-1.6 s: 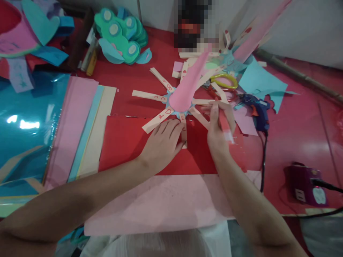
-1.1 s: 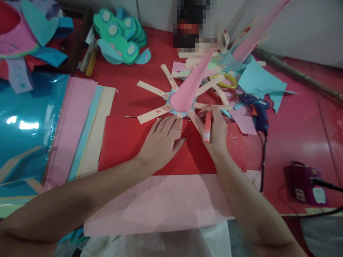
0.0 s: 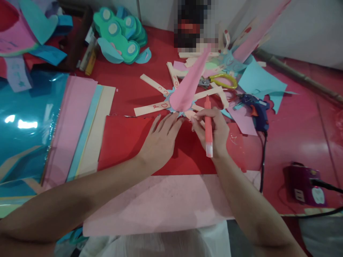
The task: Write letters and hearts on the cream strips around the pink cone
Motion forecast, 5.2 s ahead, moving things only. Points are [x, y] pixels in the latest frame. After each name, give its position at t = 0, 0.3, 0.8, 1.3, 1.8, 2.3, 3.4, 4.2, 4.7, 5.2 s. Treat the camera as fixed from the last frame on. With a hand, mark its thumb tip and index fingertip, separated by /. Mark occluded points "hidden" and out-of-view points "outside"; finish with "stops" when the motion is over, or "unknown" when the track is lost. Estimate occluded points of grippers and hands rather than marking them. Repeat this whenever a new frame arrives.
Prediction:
red marker pen: [208, 126] [211, 131] [206, 124] [208, 123] [219, 120] [213, 122] [209, 123] [218, 122] [221, 124] [224, 127]
left hand: [169, 133]/[181, 120] [168, 134]/[181, 120] [174, 134]/[180, 122] [174, 134]/[180, 122] [175, 134]/[180, 122] [183, 143]/[187, 128] [184, 143]/[188, 129] [180, 139]/[183, 125] [182, 138]/[183, 120] [181, 139]/[182, 123]
right hand: [194, 120]/[195, 117] [196, 120]/[196, 118] [198, 118]/[198, 113] [201, 119]/[201, 111] [211, 122]/[212, 107] [210, 122]/[206, 109] [200, 113]/[201, 111] [202, 112]/[208, 107] unknown

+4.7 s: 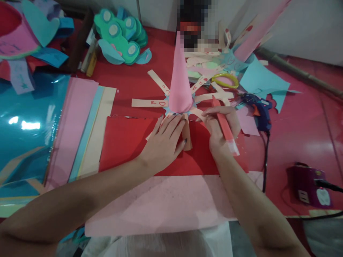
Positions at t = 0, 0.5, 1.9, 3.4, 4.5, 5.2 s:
red marker pen: [222, 125] [225, 127] hidden [211, 129] [219, 120] [212, 125]
left hand: [182, 138]/[184, 120] [182, 140]/[183, 123] [180, 140]/[183, 125] stops

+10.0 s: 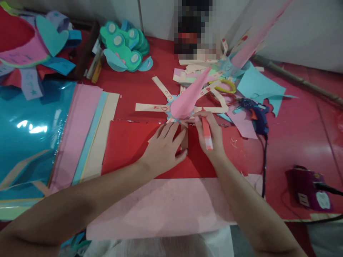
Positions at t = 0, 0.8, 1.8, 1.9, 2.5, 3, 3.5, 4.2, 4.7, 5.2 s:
red marker pen: [206, 130] [206, 130] [217, 129] [217, 129] [212, 128] [207, 128] [203, 129] stops
left hand: [184, 147]/[184, 130] [184, 145]/[184, 130] [184, 148]/[185, 134] [184, 148]/[186, 134] [185, 146]/[186, 132] [192, 162]/[196, 149] [191, 161]/[195, 149] [190, 161]/[195, 149] [187, 149]/[193, 139] [184, 144]/[186, 131]
right hand: [196, 118]/[194, 118] [196, 118]/[193, 118] [206, 118]/[206, 115] [206, 117]/[205, 115] [201, 117]/[203, 111] [198, 118]/[199, 113] [195, 122]/[195, 115] [195, 122]/[194, 116] [195, 123]/[194, 116] [197, 120]/[198, 114]

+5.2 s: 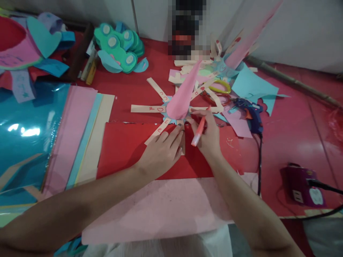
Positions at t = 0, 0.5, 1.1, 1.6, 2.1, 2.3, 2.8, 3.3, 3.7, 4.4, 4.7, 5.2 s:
red marker pen: [199, 130] [206, 128] [204, 134] [221, 131] [215, 124] [214, 122] [214, 122] [215, 122] [211, 125] stops
right hand: [193, 121]/[193, 115] [198, 121]/[200, 118] [194, 125]/[191, 124] [209, 117]/[191, 125] [192, 115]/[195, 124] [194, 115]/[198, 126] [195, 114]/[196, 125] [193, 115]/[197, 122] [188, 119]/[194, 125] [187, 120]/[191, 126] [186, 122]/[192, 127] [189, 121]/[194, 127]

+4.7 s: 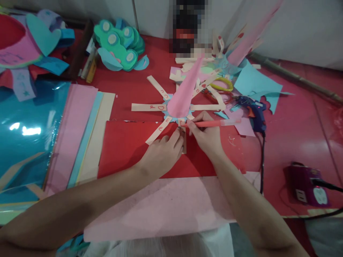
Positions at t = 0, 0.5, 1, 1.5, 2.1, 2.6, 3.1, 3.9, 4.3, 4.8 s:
left hand: [177, 145]/[180, 134] [178, 145]/[180, 134] [174, 146]/[182, 146] [175, 147]/[181, 147] [176, 148]/[183, 145] [177, 148]/[182, 147] [176, 147]/[181, 148] [173, 147]/[181, 149] [180, 147]/[184, 146] [184, 146]/[188, 134]
right hand: [188, 120]/[193, 126] [190, 119]/[196, 125] [191, 117]/[195, 127] [190, 119]/[198, 132] [187, 125]/[198, 136] [188, 123]/[198, 134] [198, 112]/[197, 118] unknown

